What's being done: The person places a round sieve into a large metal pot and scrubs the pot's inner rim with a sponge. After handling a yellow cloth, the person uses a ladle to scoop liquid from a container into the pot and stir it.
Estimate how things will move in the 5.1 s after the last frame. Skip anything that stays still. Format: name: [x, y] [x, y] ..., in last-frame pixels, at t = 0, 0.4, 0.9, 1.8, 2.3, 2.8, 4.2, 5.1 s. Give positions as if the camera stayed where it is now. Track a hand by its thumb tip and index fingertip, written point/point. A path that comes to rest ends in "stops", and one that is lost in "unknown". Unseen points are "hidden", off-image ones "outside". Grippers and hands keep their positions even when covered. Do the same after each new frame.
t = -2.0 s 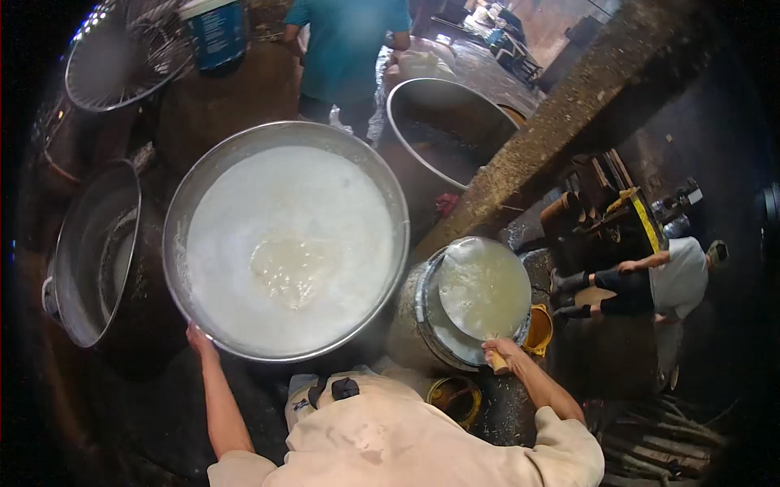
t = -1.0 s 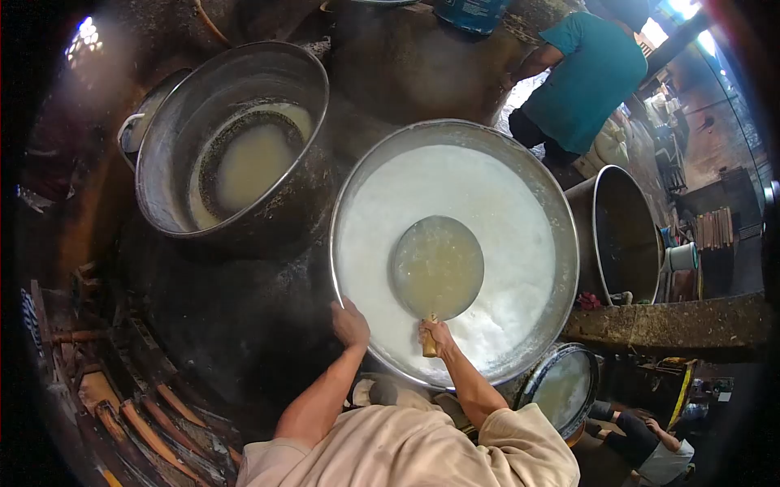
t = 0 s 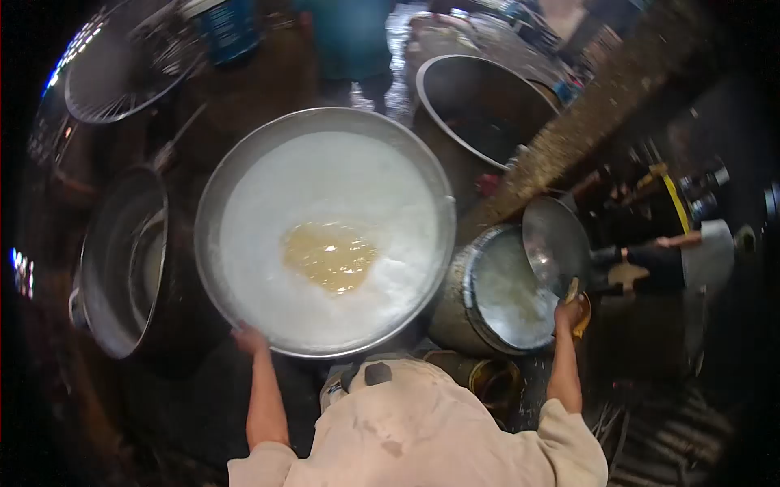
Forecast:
metal ladle with wooden handle: [557, 248] [521, 278] [520, 274] [416, 263] [312, 263] [371, 237] [518, 277] [451, 274]
left hand: [240, 320]/[236, 329] [263, 333]/[257, 342] [263, 333]/[254, 342] [244, 331]/[249, 340] [243, 332]/[250, 342] [243, 330]/[249, 340] [268, 338]/[263, 348] [255, 338]/[262, 347]
right hand: [561, 297]/[572, 296] [509, 312]/[510, 311] [505, 317]/[509, 319] [428, 325]/[432, 326] [322, 314]/[325, 315] [389, 285]/[393, 284] [504, 314]/[504, 316] [463, 334]/[468, 336]

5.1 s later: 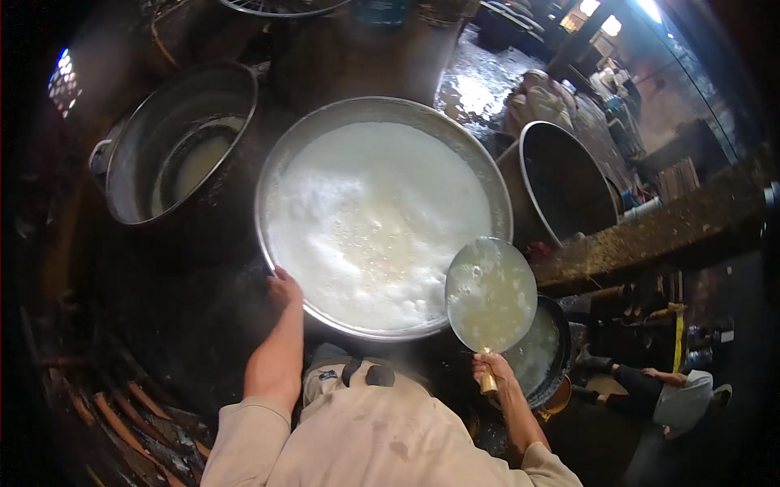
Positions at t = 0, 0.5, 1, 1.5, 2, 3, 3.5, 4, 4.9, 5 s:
metal ladle with wooden handle: [490, 297] [378, 237] [388, 239] [552, 268] [529, 334] [537, 336] [488, 292] [366, 233] [424, 246] [444, 245]
left hand: [277, 267]/[276, 280] [277, 272]/[275, 284] [277, 270]/[274, 281] [276, 258]/[272, 270] [283, 269]/[276, 280] [260, 246]/[263, 256] [262, 244]/[263, 255] [267, 251]/[266, 261] stops
right hand: [476, 354]/[479, 357] [365, 290]/[366, 292] [380, 286]/[382, 287] [531, 317]/[536, 322] [507, 359]/[508, 359] [512, 371]/[511, 372] [473, 350]/[474, 353] [353, 286]/[351, 287] [426, 294]/[428, 295] [448, 292]/[452, 295]

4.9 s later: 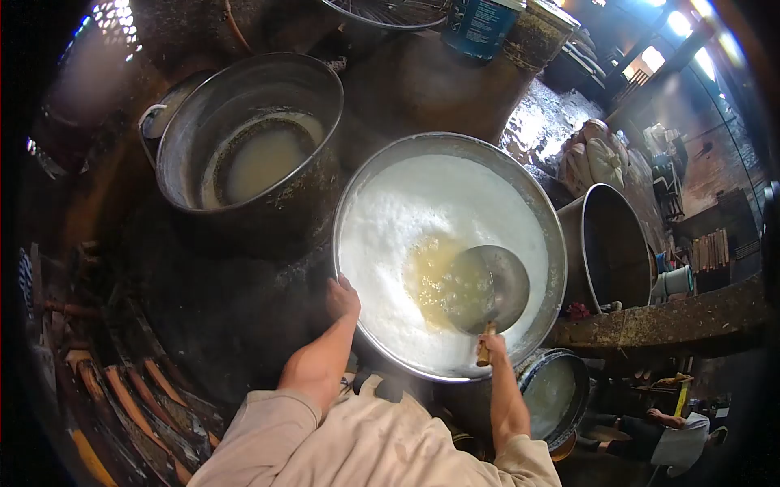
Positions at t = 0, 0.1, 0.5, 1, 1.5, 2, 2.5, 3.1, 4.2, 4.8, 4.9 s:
metal ladle with wooden handle: [486, 291] [503, 293] [565, 267] [415, 170] [408, 229] [455, 307] [547, 269] [458, 276] [395, 193] [435, 292] [450, 307]
left hand: [341, 276]/[336, 283] [342, 277]/[336, 285] [331, 259]/[329, 264] [333, 231]/[332, 239] [332, 226]/[331, 234] [297, 277]/[300, 280] [288, 377]/[293, 381] [275, 370]/[280, 375] [254, 340]/[260, 348] [260, 346]/[265, 354] [264, 348]/[268, 357]
right hand: [479, 336]/[481, 336] [498, 337]/[500, 339] [565, 323]/[575, 316] [446, 200]/[452, 191] [433, 252]/[436, 249] [479, 329]/[482, 327] [562, 311]/[568, 299] [474, 310]/[480, 304] [419, 220]/[425, 216] [458, 315]/[462, 313] [473, 330]/[476, 327]

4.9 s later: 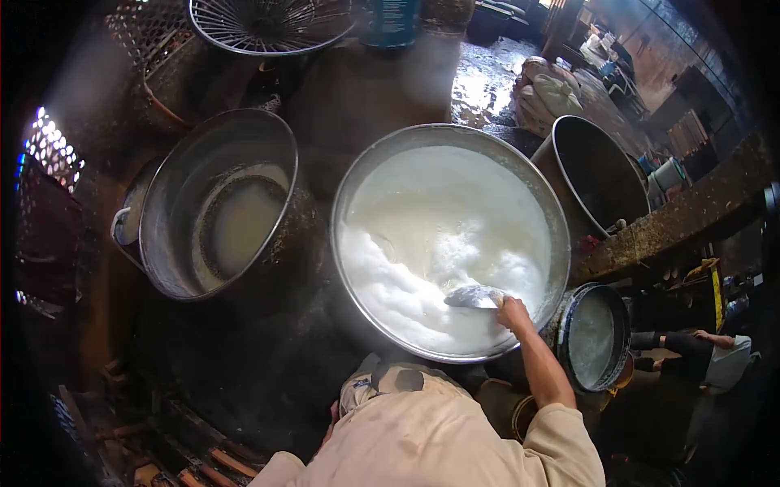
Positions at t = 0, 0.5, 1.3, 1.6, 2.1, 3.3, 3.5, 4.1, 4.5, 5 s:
metal ladle with wooden handle: [475, 298] [552, 239] [448, 274] [400, 280] [382, 190] [527, 291] [544, 239] [474, 268] [414, 290] [388, 200]
left hand: [321, 402]/[328, 407] [345, 411]/[352, 416] [311, 351]/[316, 359] [326, 259]/[332, 264] [334, 256]/[337, 259] [347, 283]/[343, 287] [349, 286]/[346, 291] [348, 286]/[345, 291] [342, 279]/[343, 278] [337, 263]/[339, 266]
right hand: [504, 310]/[505, 306] [584, 268]/[584, 254] [476, 301]/[478, 295] [431, 317]/[436, 308] [424, 220]/[428, 207] [573, 303]/[569, 290] [581, 266]/[580, 253] [504, 290]/[505, 284] [448, 321]/[451, 313] [432, 233]/[433, 217]

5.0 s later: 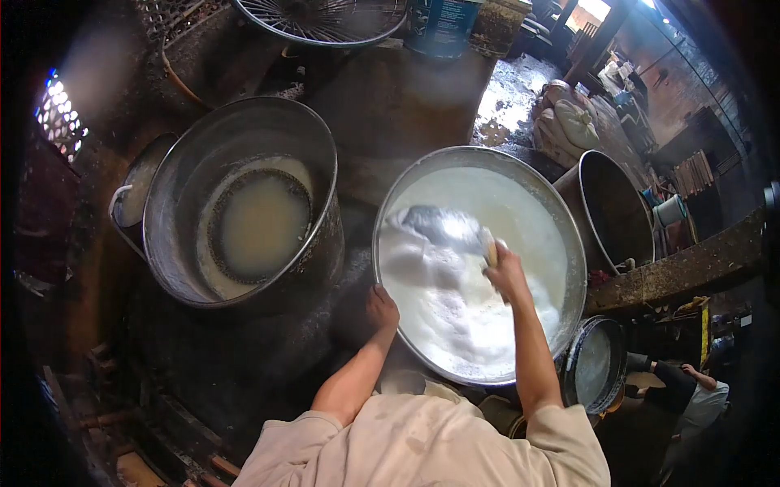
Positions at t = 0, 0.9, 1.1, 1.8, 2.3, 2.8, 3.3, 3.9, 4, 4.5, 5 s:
metal ladle with wooden handle: [446, 229] [495, 331] [521, 340] [535, 279] [473, 313] [448, 288] [441, 251] [493, 321] [506, 330] [571, 282] [518, 291]
left hand: [379, 285]/[377, 286] [381, 286]/[378, 291] [383, 290]/[377, 295] [389, 301]/[382, 307] stops
right hand: [488, 268]/[489, 252] [520, 344]/[519, 343] [554, 351]/[552, 345] [561, 302]/[561, 294] [498, 343]/[500, 333] [496, 327]/[499, 306] [478, 265]/[478, 257] [521, 334]/[521, 328] [536, 342]/[536, 336] [602, 310]/[602, 295] [544, 314]/[544, 308]

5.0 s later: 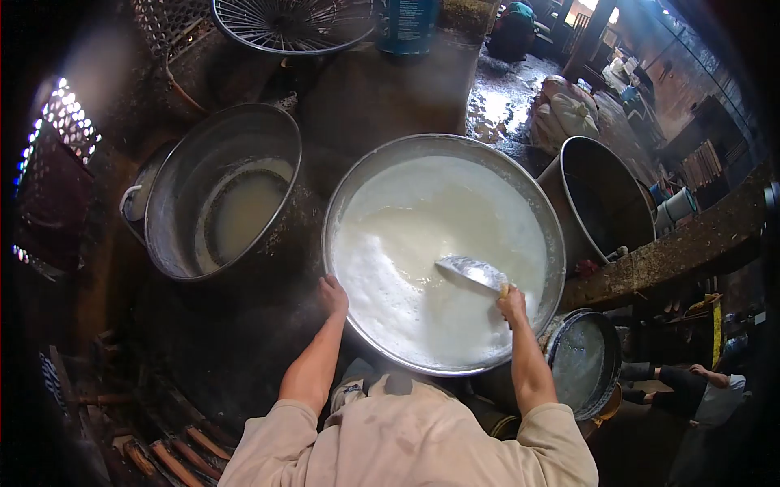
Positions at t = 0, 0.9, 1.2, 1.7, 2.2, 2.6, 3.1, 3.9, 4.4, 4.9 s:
metal ladle with wooden handle: [474, 273] [374, 235] [376, 205] [418, 278] [490, 311] [525, 249] [448, 281] [379, 199] [396, 246] [453, 312]
right hand: [504, 298]/[505, 292] [415, 278]/[418, 260] [409, 229]/[415, 217] [442, 301]/[451, 292] [536, 332]/[534, 316] [550, 283]/[553, 272] [470, 314]/[473, 307] [414, 242]/[419, 225] [427, 265]/[430, 258] [484, 331]/[487, 325]

